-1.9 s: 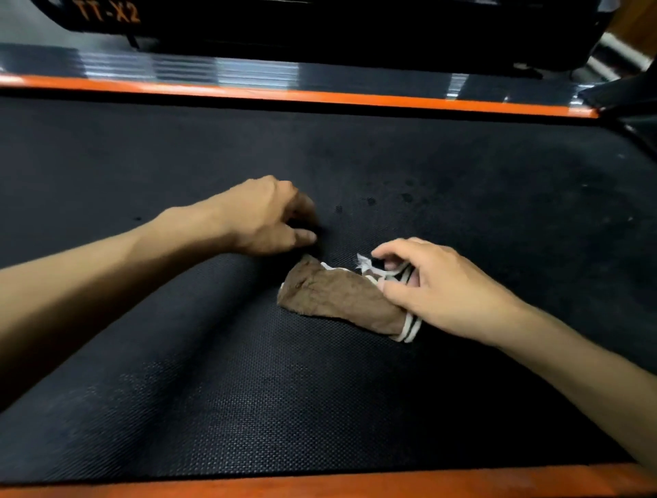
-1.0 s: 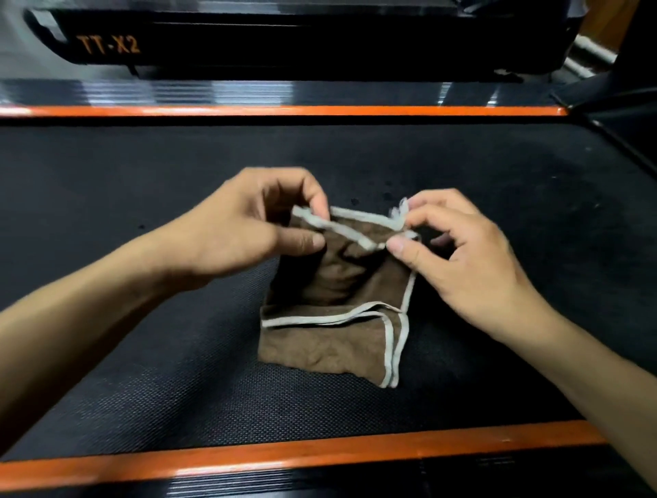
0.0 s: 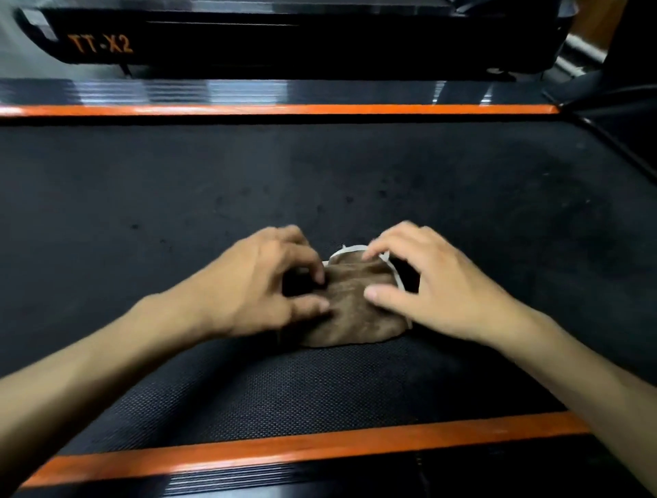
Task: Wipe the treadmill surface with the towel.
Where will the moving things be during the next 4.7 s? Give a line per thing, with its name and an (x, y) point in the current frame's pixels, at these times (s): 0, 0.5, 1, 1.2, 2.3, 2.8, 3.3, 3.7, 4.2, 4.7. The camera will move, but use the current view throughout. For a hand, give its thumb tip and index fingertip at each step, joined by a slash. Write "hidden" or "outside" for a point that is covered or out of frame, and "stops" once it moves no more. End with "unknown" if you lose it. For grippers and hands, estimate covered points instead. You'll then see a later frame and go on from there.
brown towel with white trim: (349, 300) (366, 304) (361, 200) (354, 286) (265, 263) (244, 233) (291, 185) (245, 253) (151, 270) (198, 219)
left hand: (327, 320)/(322, 292) (321, 302)/(325, 309) (312, 219)/(325, 207) (306, 290)/(322, 278) (170, 284)/(180, 273) (156, 239)/(162, 229) (153, 242)/(153, 239) (150, 244)/(156, 236) (153, 251)/(166, 231) (150, 252)/(161, 229)
right hand: (370, 301)/(365, 271) (402, 286)/(400, 291) (406, 214)/(401, 208) (397, 289)/(390, 284) (275, 289)/(267, 265) (248, 273)/(221, 241) (300, 205)/(291, 183) (269, 277)/(240, 255) (191, 283)/(156, 266) (220, 237)/(187, 218)

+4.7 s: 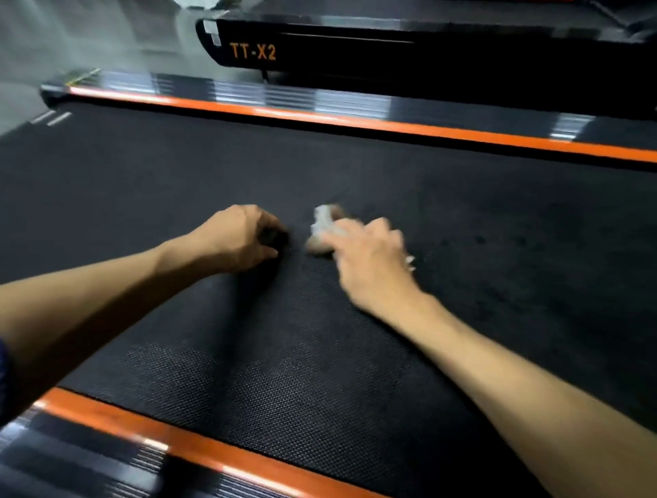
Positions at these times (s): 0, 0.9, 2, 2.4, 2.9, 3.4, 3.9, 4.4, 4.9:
brown towel with white trim: (326, 228) (292, 285) (257, 342) (373, 245) (440, 227) (330, 251) (259, 267) (294, 206) (393, 151)
left hand: (276, 249)/(288, 229) (259, 222)/(266, 213) (259, 220)/(271, 200) (259, 221)/(271, 200) (259, 223)/(272, 202) (262, 220)/(270, 195) (275, 211)/(284, 189) (275, 212)/(279, 186) (274, 211)/(274, 189)
right hand: (342, 250)/(317, 225) (342, 294)/(301, 271) (290, 376)/(238, 348) (392, 275)/(368, 242) (454, 254)/(435, 226) (363, 276)/(323, 252) (301, 285)/(261, 263) (317, 231)/(290, 207) (390, 175)/(380, 150)

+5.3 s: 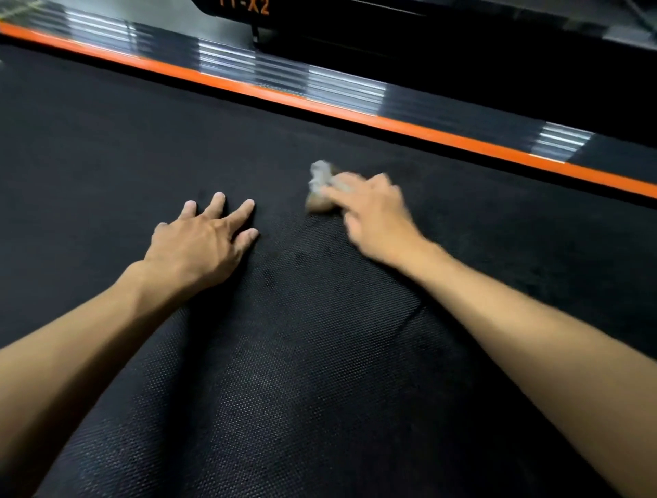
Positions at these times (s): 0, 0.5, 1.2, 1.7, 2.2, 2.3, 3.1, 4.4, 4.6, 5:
brown towel with white trim: (324, 187) (281, 164) (262, 212) (297, 231) (478, 234) (440, 251) (130, 334) (302, 200) (207, 229) (240, 206)
left hand: (255, 227)/(249, 195) (254, 228)/(250, 196) (253, 230)/(238, 191) (254, 231)/(234, 196) (247, 234)/(229, 203) (247, 234)/(230, 205) (138, 271)/(167, 233) (69, 290)/(93, 255) (90, 278)/(112, 247) (79, 272)/(100, 241)
right hand: (364, 204)/(335, 181) (303, 184)/(274, 163) (298, 240)/(262, 213) (320, 267)/(291, 224) (484, 274)/(464, 234) (454, 291)/(436, 243) (164, 387)/(118, 343) (312, 228)/(299, 201) (223, 277)/(193, 240) (273, 230)/(242, 201)

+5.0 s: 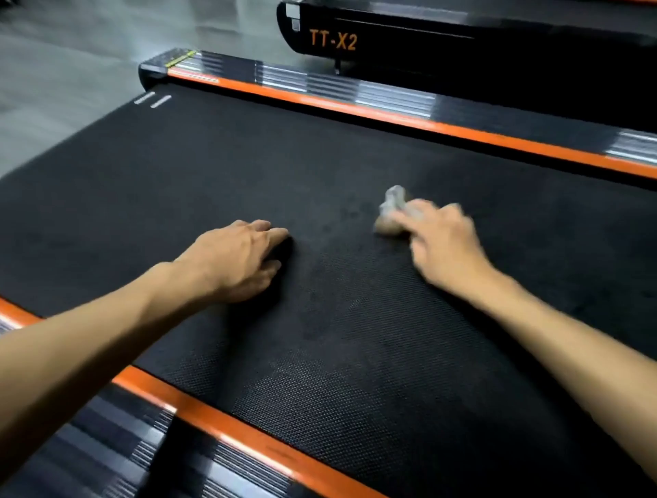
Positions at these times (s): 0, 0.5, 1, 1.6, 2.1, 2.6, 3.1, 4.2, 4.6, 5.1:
brown towel with white trim: (394, 211) (335, 230) (314, 197) (353, 157) (294, 205) (276, 245) (284, 277) (237, 270) (318, 193) (286, 203)
left hand: (277, 259)/(285, 236) (296, 229)/(296, 202) (307, 220)/(302, 208) (304, 222)/(303, 203) (277, 231)/(292, 217) (244, 236)/(254, 209) (234, 243)/(247, 218) (204, 243)/(216, 222) (185, 243)/(192, 218) (171, 243)/(187, 223)
right hand: (424, 233)/(395, 207) (369, 251)/(330, 225) (350, 213)/(320, 188) (389, 165)/(365, 148) (325, 228)/(290, 207) (311, 281)/(275, 247) (311, 318)/(273, 276) (262, 319)/(217, 289) (328, 223)/(308, 190) (308, 226)/(278, 199)

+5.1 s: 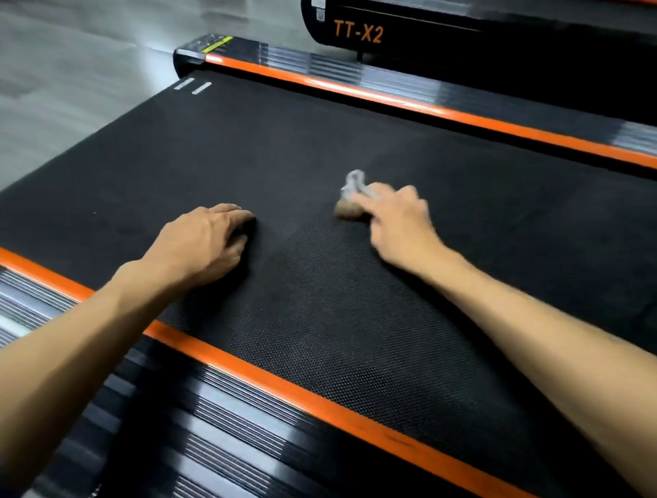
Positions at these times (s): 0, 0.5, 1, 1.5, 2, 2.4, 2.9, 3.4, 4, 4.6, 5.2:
brown towel with white trim: (354, 195) (277, 341) (202, 316) (258, 237) (354, 186) (287, 274) (306, 271) (299, 218) (319, 156) (405, 124) (423, 123)
left hand: (244, 232)/(254, 213) (241, 230)/(252, 214) (227, 231)/(256, 211) (229, 195)/(237, 174) (236, 216)/(248, 198) (231, 236)/(248, 214) (229, 231)/(251, 200) (201, 259)/(229, 226) (264, 224)/(283, 198) (291, 213)/(306, 193) (292, 204)/(306, 190)
right hand: (376, 219)/(345, 191) (344, 354)/(285, 348) (238, 329)/(189, 314) (276, 273)/(245, 250) (375, 209)/(351, 177) (318, 307)/(285, 273) (334, 305)/(308, 271) (333, 238)/(302, 214) (345, 176)/(319, 155) (418, 146)/(401, 127) (424, 143)/(421, 128)

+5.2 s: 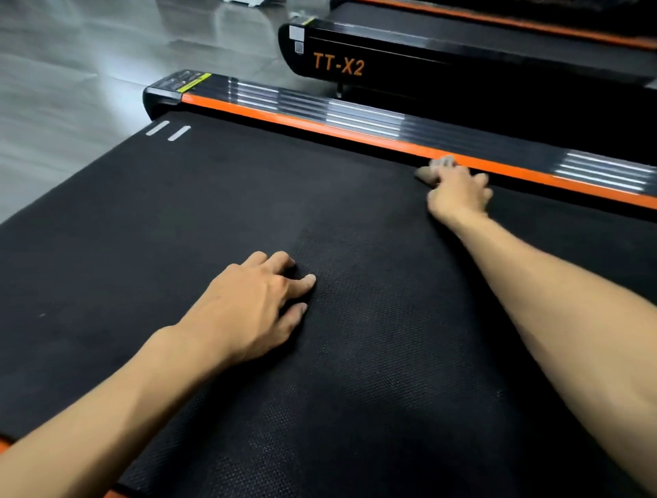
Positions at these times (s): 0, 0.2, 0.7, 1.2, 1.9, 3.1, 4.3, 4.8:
brown towel with white trim: (435, 170) (412, 166) (358, 165) (325, 197) (309, 236) (198, 277) (55, 376) (121, 275)
left hand: (313, 292)/(322, 265) (303, 298)/(318, 270) (251, 336)/(274, 291) (198, 326)/(220, 289) (172, 290)/(200, 244) (103, 294)/(122, 258) (76, 281)/(101, 245) (65, 273)/(89, 240)
right hand: (438, 192)/(432, 175) (405, 185)/(407, 168) (369, 191)/(344, 175) (350, 223)/(321, 197) (326, 275)/(289, 237) (233, 327)/(171, 298) (106, 392)/(53, 374) (150, 310)/(111, 271)

